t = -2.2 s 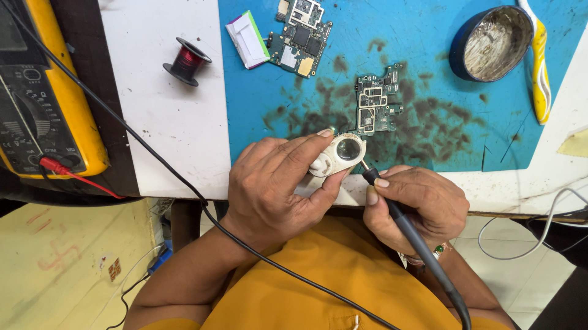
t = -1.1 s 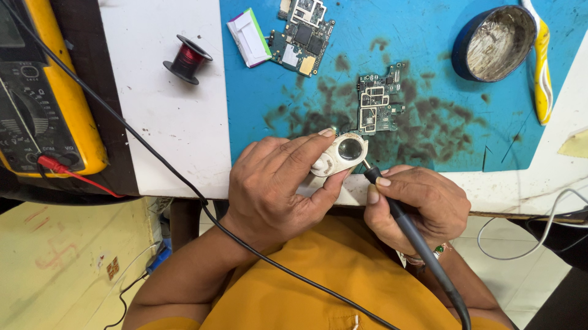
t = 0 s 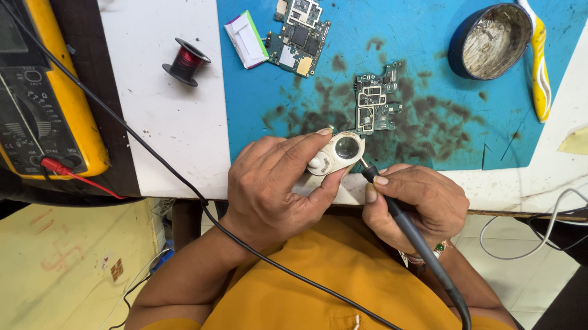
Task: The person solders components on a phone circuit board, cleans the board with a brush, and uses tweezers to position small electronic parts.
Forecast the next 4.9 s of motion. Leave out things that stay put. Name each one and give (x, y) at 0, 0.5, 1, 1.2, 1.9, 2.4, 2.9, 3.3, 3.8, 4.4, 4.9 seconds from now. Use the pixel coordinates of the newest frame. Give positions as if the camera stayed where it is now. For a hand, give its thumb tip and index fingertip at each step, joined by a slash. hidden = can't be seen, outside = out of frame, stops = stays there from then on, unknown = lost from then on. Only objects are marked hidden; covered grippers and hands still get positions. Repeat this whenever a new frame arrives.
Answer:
white magnifying loupe: (336, 153) (337, 154) (309, 145) (308, 144) (300, 140) (301, 138) (302, 141) (333, 150) (334, 153) stops
left hand: (339, 172)/(326, 132) (339, 173)/(325, 133) (319, 165)/(301, 119) (318, 163)/(301, 120) (310, 158)/(287, 118) (307, 155)/(287, 111) (313, 158)/(294, 119) (336, 165)/(326, 125) (336, 170)/(327, 128) (336, 172)/(330, 132) (335, 172)/(332, 131)
right hand: (372, 182)/(381, 177) (373, 183)/(383, 178) (377, 186)/(387, 185) (374, 185)/(384, 184) (372, 189)/(382, 188) (371, 188)/(382, 188) (371, 189)/(382, 189) (372, 187)/(383, 186) (374, 185)/(389, 186) stops

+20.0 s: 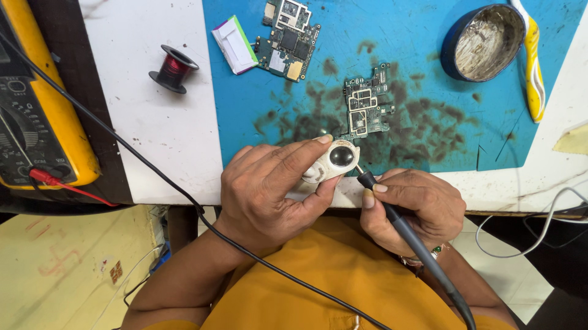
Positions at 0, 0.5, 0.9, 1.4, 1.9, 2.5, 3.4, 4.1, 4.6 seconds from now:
white magnifying loupe: (331, 161) (332, 160) (332, 160) (333, 160) (332, 161) (331, 160) (331, 159) (328, 158) (325, 150)
grey soldering iron: (404, 229) (405, 228) (404, 228) (404, 228) (405, 228) (404, 228) (406, 227) (398, 221) (397, 211)
right hand: (367, 189)/(382, 186) (368, 187)/(382, 184) (368, 188)/(382, 185) (366, 188)/(382, 186) (367, 188)/(382, 185) (367, 187)/(381, 185) (372, 184)/(387, 185) (372, 178)/(386, 180) (377, 169)/(387, 173)

